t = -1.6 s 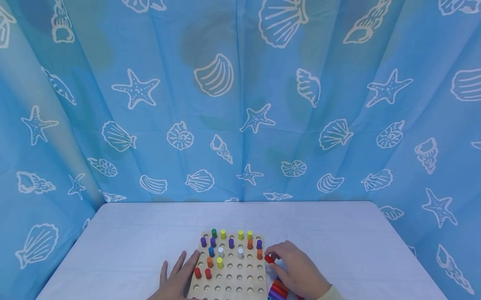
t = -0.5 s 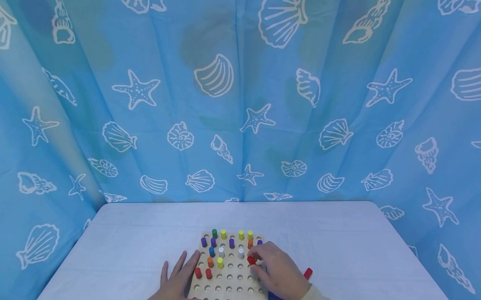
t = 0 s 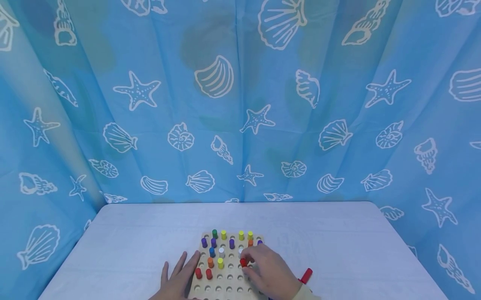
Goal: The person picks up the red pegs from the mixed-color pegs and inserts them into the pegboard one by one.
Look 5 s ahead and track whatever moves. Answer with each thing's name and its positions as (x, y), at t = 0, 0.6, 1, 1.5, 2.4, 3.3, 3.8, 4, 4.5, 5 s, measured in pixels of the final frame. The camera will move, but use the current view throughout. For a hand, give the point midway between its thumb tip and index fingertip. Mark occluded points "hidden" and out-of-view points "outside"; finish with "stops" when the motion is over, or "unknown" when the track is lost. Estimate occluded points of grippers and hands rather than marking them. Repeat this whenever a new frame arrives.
red wooden peg: (244, 262) (237, 263) (231, 268) (226, 272) (223, 274) stops
right hand: (244, 261) (238, 260) (232, 264) (227, 267) (225, 270) (223, 270) (223, 269) (223, 269) (222, 269) (226, 266)

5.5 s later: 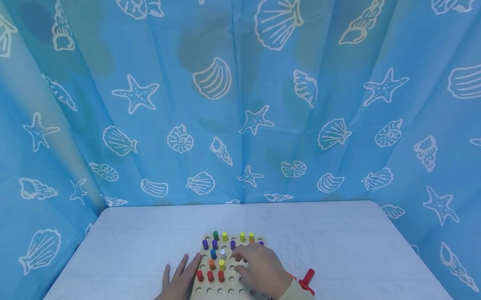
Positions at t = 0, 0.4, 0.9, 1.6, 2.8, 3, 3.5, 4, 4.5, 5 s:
right hand: (237, 259) (250, 256) (261, 254) (276, 257) (298, 267) (301, 270) (304, 278) (304, 280) (305, 280) (304, 274)

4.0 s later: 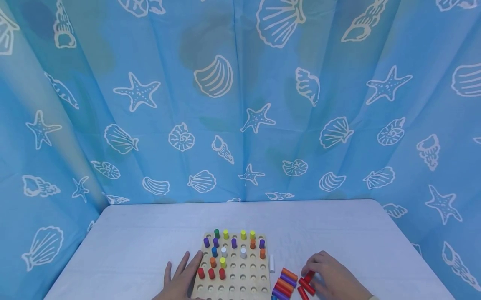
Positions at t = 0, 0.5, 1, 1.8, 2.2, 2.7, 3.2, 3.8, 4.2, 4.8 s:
red wooden peg: (309, 277) (309, 276) (308, 270) (300, 264) (295, 263) (288, 262) (278, 261) (263, 262) (254, 263) (248, 263)
right hand: (305, 278) (306, 278) (305, 272) (297, 264) (293, 264) (286, 262) (276, 261) (261, 260) (253, 262) (248, 261)

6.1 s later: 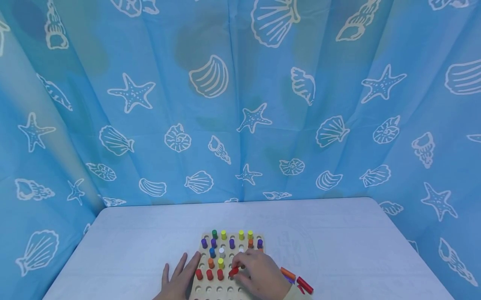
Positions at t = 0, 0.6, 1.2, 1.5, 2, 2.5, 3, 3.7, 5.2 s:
right hand: (236, 268) (235, 270) (233, 271) (233, 271) (232, 271) (232, 271) (239, 267) (255, 263) (285, 265)

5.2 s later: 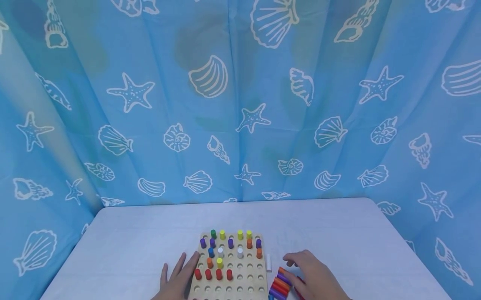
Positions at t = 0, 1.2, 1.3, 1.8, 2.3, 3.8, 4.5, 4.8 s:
red wooden peg: (302, 283) (302, 283) (302, 283) (302, 283) (300, 281) (300, 278) (296, 276) (294, 273)
right hand: (283, 264) (297, 273) (297, 274) (298, 276) (297, 277) (297, 274) (293, 274) (290, 272)

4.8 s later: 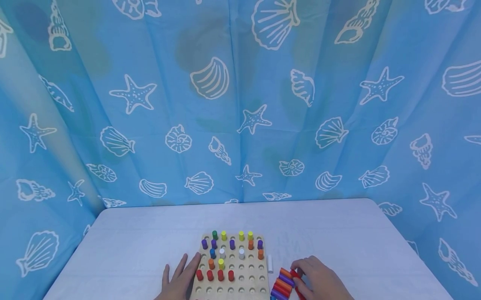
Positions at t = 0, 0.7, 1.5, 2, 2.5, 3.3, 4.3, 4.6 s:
red wooden peg: (295, 274) (288, 272) (283, 270) (278, 269) (272, 270) (265, 270) (253, 271) (250, 271)
right hand: (292, 273) (285, 271) (279, 269) (275, 267) (270, 267) (263, 268) (253, 269) (251, 270)

